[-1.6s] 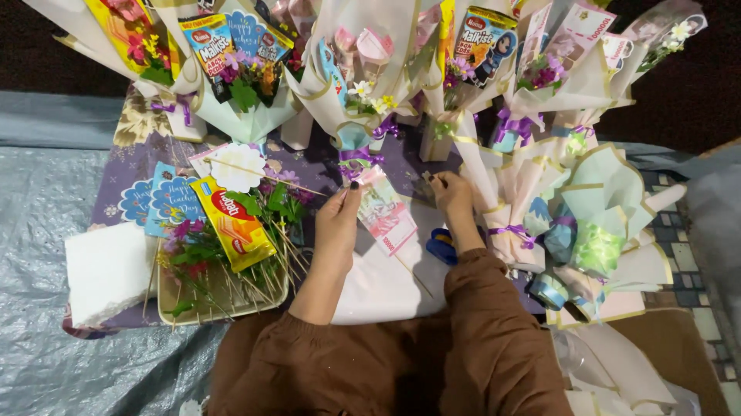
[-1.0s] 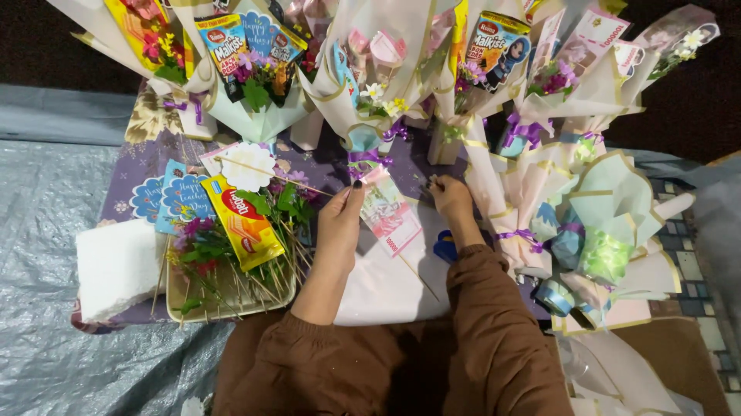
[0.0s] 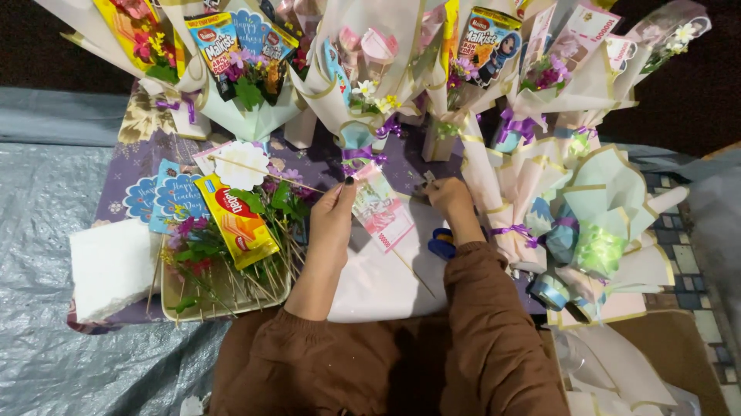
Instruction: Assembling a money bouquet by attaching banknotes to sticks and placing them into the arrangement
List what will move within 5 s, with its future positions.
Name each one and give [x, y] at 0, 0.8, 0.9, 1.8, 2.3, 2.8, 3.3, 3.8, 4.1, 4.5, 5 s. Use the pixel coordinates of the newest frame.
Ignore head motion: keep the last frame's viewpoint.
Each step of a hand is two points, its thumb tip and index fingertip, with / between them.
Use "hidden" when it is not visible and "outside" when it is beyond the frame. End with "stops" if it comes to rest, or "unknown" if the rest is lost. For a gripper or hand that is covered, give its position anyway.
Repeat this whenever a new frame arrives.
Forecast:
pink banknote in a clear sleeve: [380, 209] [381, 216] [382, 219] [392, 218] stops
left hand: [355, 183]/[360, 181] [369, 189]/[375, 189] [376, 193]/[379, 194] [380, 204]/[382, 192] [372, 197]/[375, 196] [385, 210]/[382, 214] [381, 216]/[380, 209] [380, 209]/[381, 207] [370, 197]/[375, 206] [370, 194]/[376, 208] [379, 208]/[383, 195]
right hand: [428, 193]/[428, 192] [382, 194]/[384, 193] [384, 204]/[386, 196] [405, 187]/[400, 196] [400, 189]/[395, 198] [402, 187]/[398, 195] [399, 196]/[399, 189] [393, 204]/[394, 190] [404, 198]/[398, 190] [401, 201]/[412, 169] [404, 198]/[415, 167]

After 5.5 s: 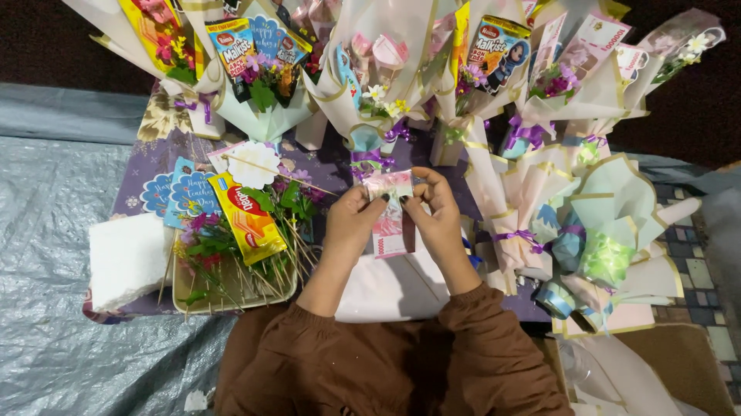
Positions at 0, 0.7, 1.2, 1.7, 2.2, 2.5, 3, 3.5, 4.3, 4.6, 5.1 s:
left hand: [384, 202]/[385, 199] [385, 202]/[386, 202] [385, 209]/[390, 205] [385, 209]/[388, 212] [375, 210]/[379, 200] [388, 209]/[386, 203] [392, 216]/[387, 206] [383, 221]/[384, 203] [384, 202]/[386, 209] stops
right hand: [404, 202]/[416, 170] [392, 201]/[393, 191] [397, 195]/[397, 194] [399, 193]/[398, 193] [407, 197]/[397, 198] stops

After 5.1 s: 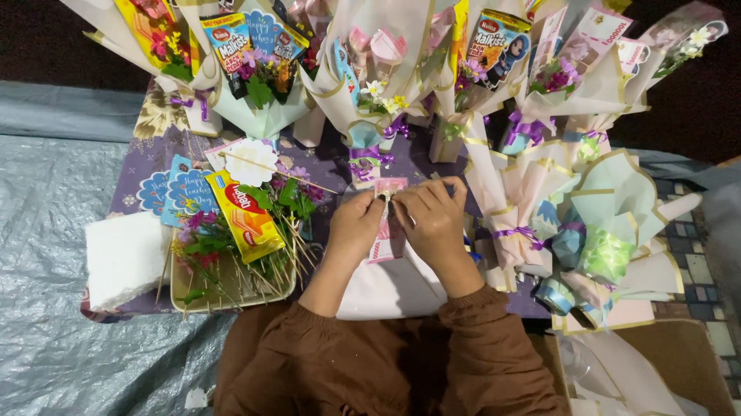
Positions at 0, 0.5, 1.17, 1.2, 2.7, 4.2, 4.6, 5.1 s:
pink banknote in a clear sleeve: [388, 220] [390, 221] [391, 225] [391, 225] [388, 223] [381, 198] [387, 198] [388, 195]
left hand: [383, 202]/[387, 206] [388, 204]/[392, 210] [386, 210]/[389, 214] [386, 209]/[389, 214] [391, 216]/[391, 215] [413, 218]/[385, 196] [394, 204]/[386, 207] [393, 214]/[378, 214]
right hand: [394, 195]/[395, 198] [403, 197]/[402, 199] [406, 198]/[403, 201] [406, 197]/[403, 200] [402, 206]/[405, 206] [403, 195]/[405, 192] [392, 200]/[400, 197] [397, 206]/[407, 208]

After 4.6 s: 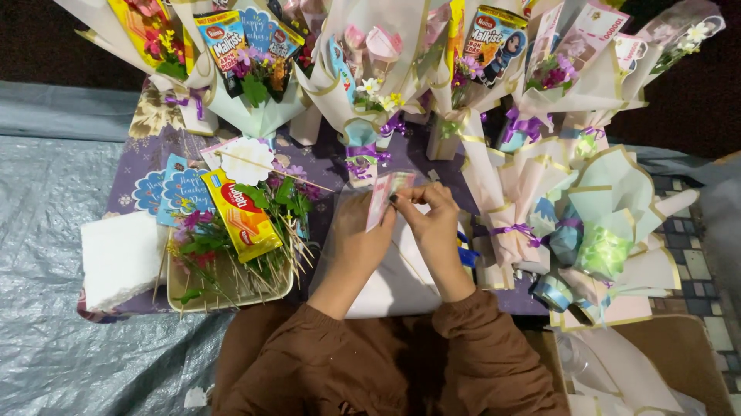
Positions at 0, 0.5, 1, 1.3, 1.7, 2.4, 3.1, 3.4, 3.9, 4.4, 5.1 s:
pink banknote in a clear sleeve: [387, 198] [388, 194] [382, 199] [380, 194] [381, 193] [375, 185] [371, 178] [371, 178] [371, 179] [376, 180] [389, 187]
left hand: [393, 204]/[386, 206] [392, 214]/[377, 213] [381, 222]/[366, 224] [379, 226]/[366, 226] [382, 228]/[371, 232] [378, 218]/[366, 224] [377, 209]/[361, 218] [376, 208]/[362, 218] [376, 209]/[364, 220] [383, 210]/[368, 221] [388, 220]/[379, 228]
right hand: [391, 199]/[399, 196] [396, 205]/[406, 207] [402, 212]/[410, 213] [411, 208]/[419, 209] [414, 209]/[421, 206] [437, 197]/[436, 195] [445, 186]/[447, 186] [437, 192]/[441, 194] [444, 204]/[438, 201] [423, 181]/[413, 186] [415, 187]/[414, 204]

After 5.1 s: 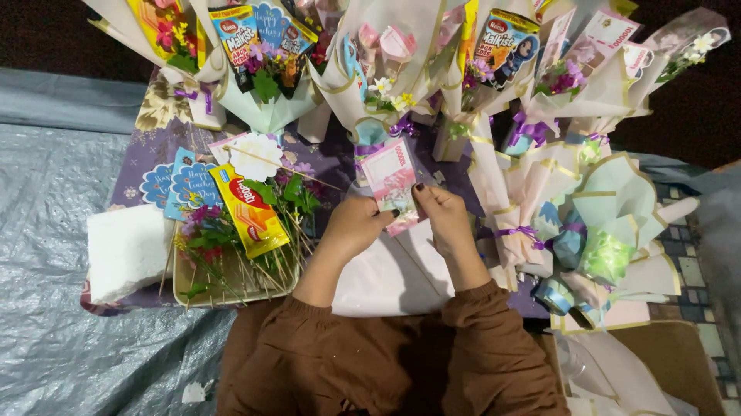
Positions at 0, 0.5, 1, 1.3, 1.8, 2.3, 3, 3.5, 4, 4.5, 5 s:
pink banknote in a clear sleeve: [394, 186] [387, 180] [388, 186] [392, 184] [390, 187] [389, 181] [393, 183] [385, 184] [387, 187] [382, 193] [383, 198]
left hand: [393, 219]/[383, 227] [387, 212]/[378, 223] [380, 196]/[377, 208] [374, 183]/[374, 184] [384, 182]/[381, 180] [372, 177]/[369, 172] [385, 188]/[379, 180] [390, 203]/[386, 180] [383, 206]/[379, 180] [378, 207]/[384, 177] [379, 209]/[380, 185]
right hand: [419, 187]/[418, 203] [409, 196]/[410, 198] [418, 192]/[416, 200] [422, 195]/[418, 197] [423, 189]/[426, 180] [421, 185]/[421, 186] [401, 196]/[420, 174] [411, 200]/[403, 175] [406, 208]/[412, 189] [396, 204]/[382, 187] [401, 206]/[391, 196]

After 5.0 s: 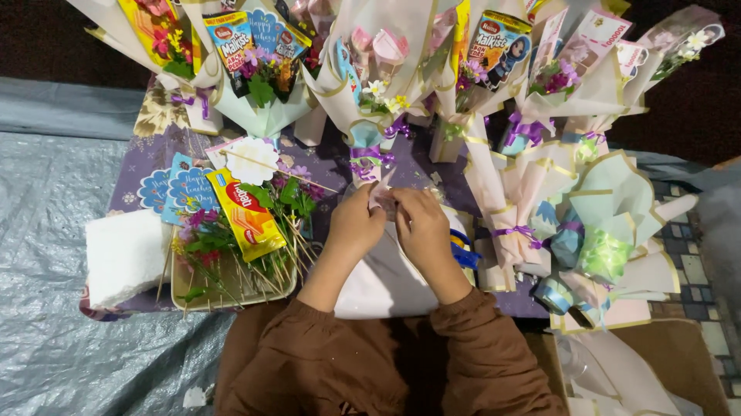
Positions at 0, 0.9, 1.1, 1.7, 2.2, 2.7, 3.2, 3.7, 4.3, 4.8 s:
pink banknote in a clear sleeve: [382, 198] [395, 206] [398, 210] [405, 212] [403, 222] [393, 205] [394, 212] [395, 222] [398, 230] [407, 220]
left hand: [379, 208]/[379, 185] [395, 231]/[393, 201] [395, 233]/[397, 201] [405, 240]/[401, 197] [410, 244]/[403, 213] [398, 220]/[385, 205] [402, 235]/[389, 220] [404, 247]/[388, 228] [412, 260]/[396, 246] [417, 243]/[406, 227]
right hand: [400, 205]/[390, 195] [403, 208]/[402, 200] [406, 217]/[407, 208] [404, 218]/[409, 193] [397, 227]/[404, 220] [408, 207]/[409, 197] [408, 212]/[409, 202] [403, 218]/[399, 215] [405, 214]/[403, 216] [424, 204]/[425, 193]

